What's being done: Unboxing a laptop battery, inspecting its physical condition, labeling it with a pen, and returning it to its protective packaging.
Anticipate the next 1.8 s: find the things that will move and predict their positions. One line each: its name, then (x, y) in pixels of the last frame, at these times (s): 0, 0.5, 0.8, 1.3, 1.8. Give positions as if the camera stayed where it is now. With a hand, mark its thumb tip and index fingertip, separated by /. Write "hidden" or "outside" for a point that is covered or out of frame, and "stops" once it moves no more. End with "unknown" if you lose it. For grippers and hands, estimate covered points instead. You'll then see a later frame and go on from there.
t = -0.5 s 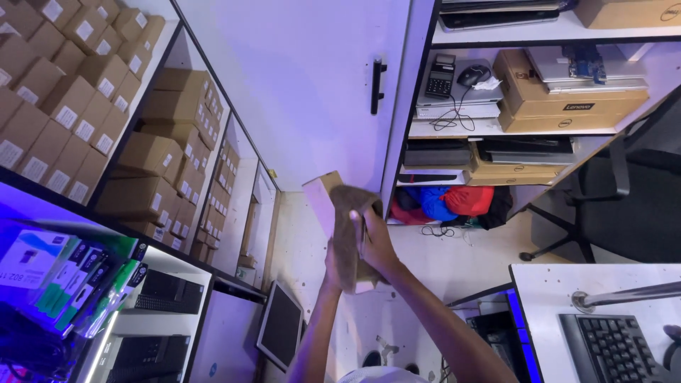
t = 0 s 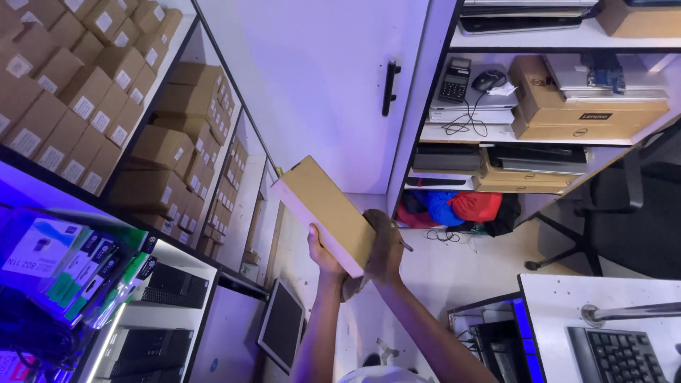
brown cleaning cloth: (378, 247) (404, 248) (374, 247) (381, 249) (361, 257)
left hand: (312, 223)/(326, 204) (304, 219)/(327, 197) (308, 229)/(323, 210) (317, 218)/(318, 203) (305, 234)/(340, 215)
right hand: (387, 220)/(378, 216) (391, 201)/(385, 214) (387, 207)/(380, 211) (365, 235)/(374, 223) (356, 252)/(359, 260)

